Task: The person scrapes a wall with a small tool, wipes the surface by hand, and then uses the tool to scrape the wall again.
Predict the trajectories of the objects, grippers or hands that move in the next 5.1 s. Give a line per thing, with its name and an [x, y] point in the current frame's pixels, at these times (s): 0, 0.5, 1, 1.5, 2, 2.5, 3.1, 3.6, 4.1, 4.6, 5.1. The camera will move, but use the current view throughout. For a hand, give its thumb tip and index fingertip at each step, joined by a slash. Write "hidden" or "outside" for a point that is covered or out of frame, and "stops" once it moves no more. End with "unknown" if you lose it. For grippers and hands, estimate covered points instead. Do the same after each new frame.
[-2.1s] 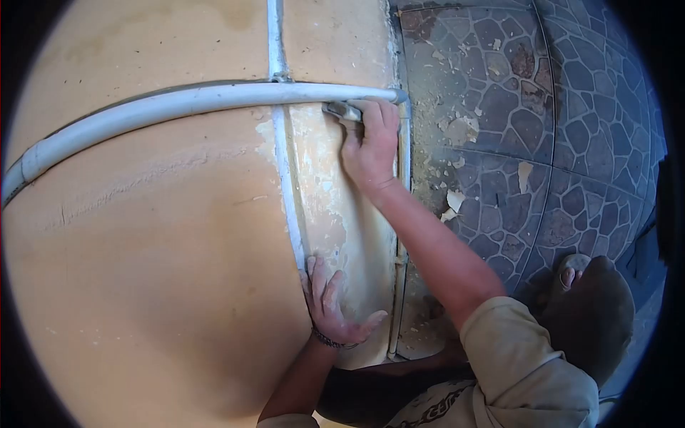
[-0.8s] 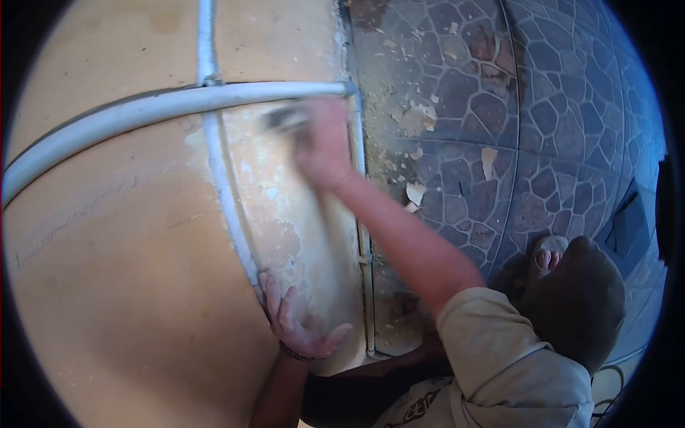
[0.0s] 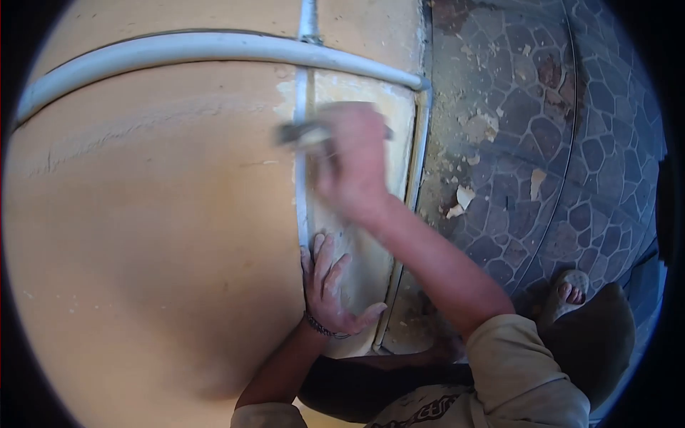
dark gray sandpaper: [310, 133] [340, 75] [339, 188] [349, 133] [348, 177] [346, 161] [353, 174] [336, 159] [421, 202] [376, 248] [389, 243]
wooden block: [315, 136] [342, 79] [337, 197] hidden hidden hidden hidden hidden [421, 243] [358, 286] [370, 274]
left hand: [383, 303]/[345, 254] [383, 302]/[344, 254] [379, 312]/[321, 262] [380, 316]/[327, 263] [380, 318]/[325, 259] [381, 318]/[323, 264] [382, 319]/[322, 269] [380, 311]/[322, 265] [393, 306]/[364, 265] [372, 279]/[387, 267] [347, 276]/[367, 248]
right hand: [330, 135]/[313, 126] [344, 88]/[350, 81] [337, 188]/[344, 184] [338, 145]/[354, 148] [332, 179]/[354, 182] [334, 164]/[353, 174] [352, 124]/[365, 137] [322, 160]/[342, 167] [422, 151]/[399, 160] [395, 203]/[364, 197] [420, 194]/[403, 203]

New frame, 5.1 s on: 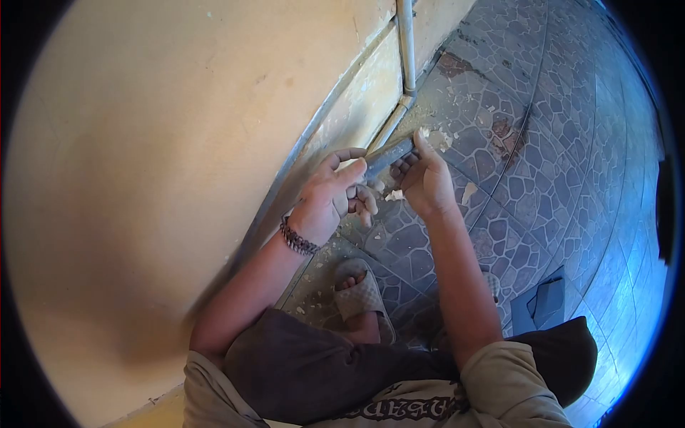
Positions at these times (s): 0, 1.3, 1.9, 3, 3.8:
dark gray sandpaper: [386, 157] [360, 188] [370, 195] [355, 188] [353, 177]
wooden block: [386, 159] [351, 183] [366, 178] [463, 175] [463, 175]
left hand: [356, 160]/[365, 155] [338, 153]/[364, 154] [351, 154]/[376, 148] [346, 165]/[357, 155] [354, 180]/[347, 158]
right hand: [421, 132]/[400, 137] [355, 195]/[369, 167] [372, 183]/[379, 166] [387, 193]/[380, 168] [374, 173]/[367, 166]

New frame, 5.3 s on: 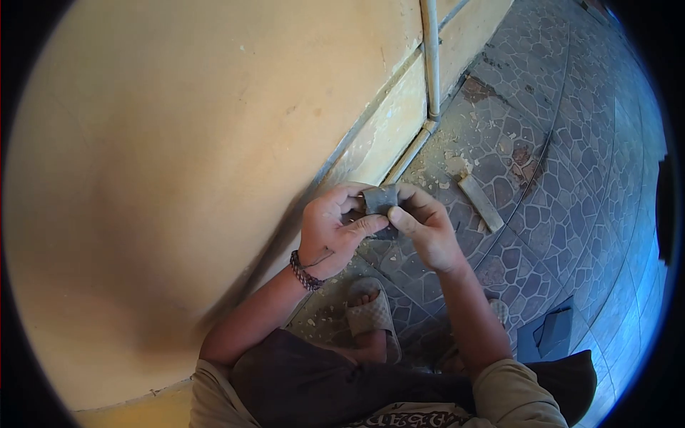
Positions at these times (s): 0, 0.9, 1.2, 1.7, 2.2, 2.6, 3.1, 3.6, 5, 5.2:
dark gray sandpaper: [381, 207] [396, 126] [395, 126] [391, 134] [394, 131] [404, 118] [398, 128] [395, 128] [383, 138] [408, 104]
left hand: [385, 219]/[371, 190] [319, 253]/[331, 224] [323, 248]/[326, 218] [335, 261]/[331, 222] [341, 265]/[333, 222] [341, 267]/[333, 224] [342, 272]/[335, 226] [341, 273]/[335, 228] [343, 273]/[335, 233] [344, 273]/[335, 234]
right hand: [393, 211]/[381, 188] [392, 124]/[403, 115] [389, 121]/[407, 117] [383, 127]/[393, 124] [387, 120]/[398, 118] [395, 108]/[406, 107] [393, 117]/[400, 114] [391, 118]/[399, 116] [377, 131]/[387, 126] [398, 96]/[401, 105]

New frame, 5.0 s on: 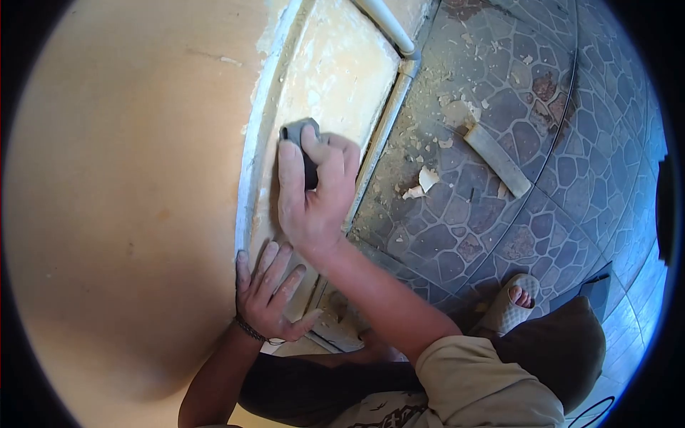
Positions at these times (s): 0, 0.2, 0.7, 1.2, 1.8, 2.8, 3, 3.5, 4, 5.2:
dark gray sandpaper: [304, 150] [331, 75] [324, 101] [301, 135] [345, 61] [355, 27] [356, 28] [339, 28] [355, 22] [381, 18]
right hand: [292, 142]/[305, 129] [306, 71]/[322, 80] [304, 89]/[317, 88] [288, 115]/[296, 117] [355, 49]/[357, 60] [337, 4]/[347, 8] [347, 9]/[358, 14] [311, 30]/[369, 8] [340, 27]/[361, 25] [369, 22]/[383, 2]

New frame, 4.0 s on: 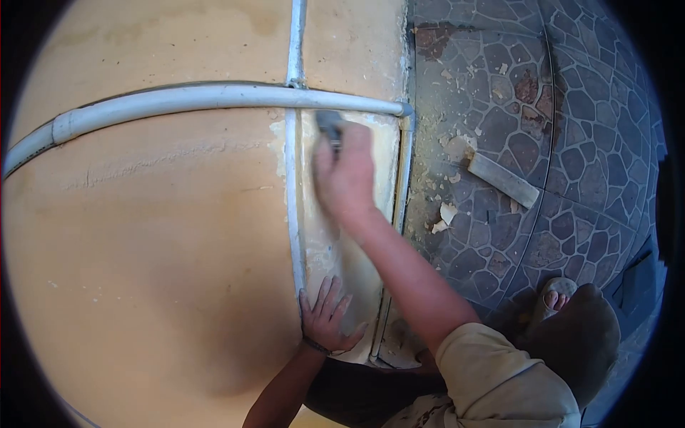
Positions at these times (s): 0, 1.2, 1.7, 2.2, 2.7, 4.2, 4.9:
dark gray sandpaper: [331, 131] [343, 124] [319, 124] [352, 138] [347, 150] [326, 139] [316, 173]
right hand: [322, 139]/[337, 129] [337, 130]/[340, 112] [323, 135]/[326, 117] [339, 145]/[359, 133] [333, 149]/[355, 122] [315, 147]/[325, 131] [309, 169]/[315, 150]

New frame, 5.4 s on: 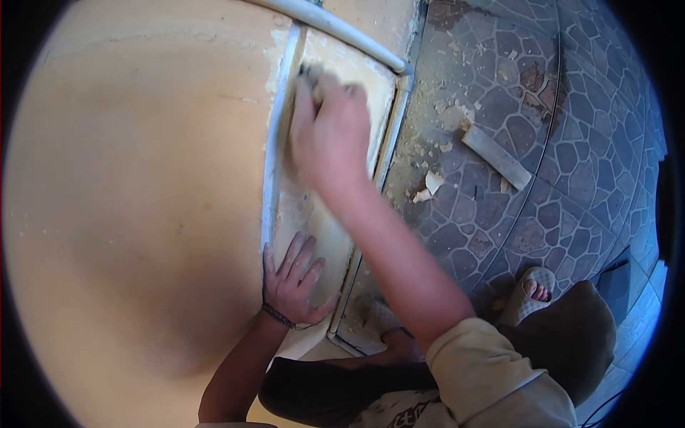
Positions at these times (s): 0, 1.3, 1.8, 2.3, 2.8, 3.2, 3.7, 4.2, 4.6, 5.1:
dark gray sandpaper: [310, 83] [292, 174] [307, 144] [290, 198] [338, 126] [328, 161] [326, 172] [347, 157] [335, 169] [373, 134]
left hand: [334, 292]/[319, 266] [314, 301]/[286, 262] [321, 307]/[290, 263] [322, 307]/[286, 260] [327, 306]/[289, 259] [327, 309]/[289, 259] [326, 314]/[290, 263] [332, 305]/[300, 256] stops
right hand: [303, 85]/[311, 77] [281, 172]/[290, 154] [297, 149]/[300, 132] [284, 185]/[289, 171] [326, 135]/[326, 137] [318, 164]/[322, 166] [329, 167]/[329, 171] [333, 168]/[333, 172] [334, 168]/[332, 168] [360, 142]/[359, 150]

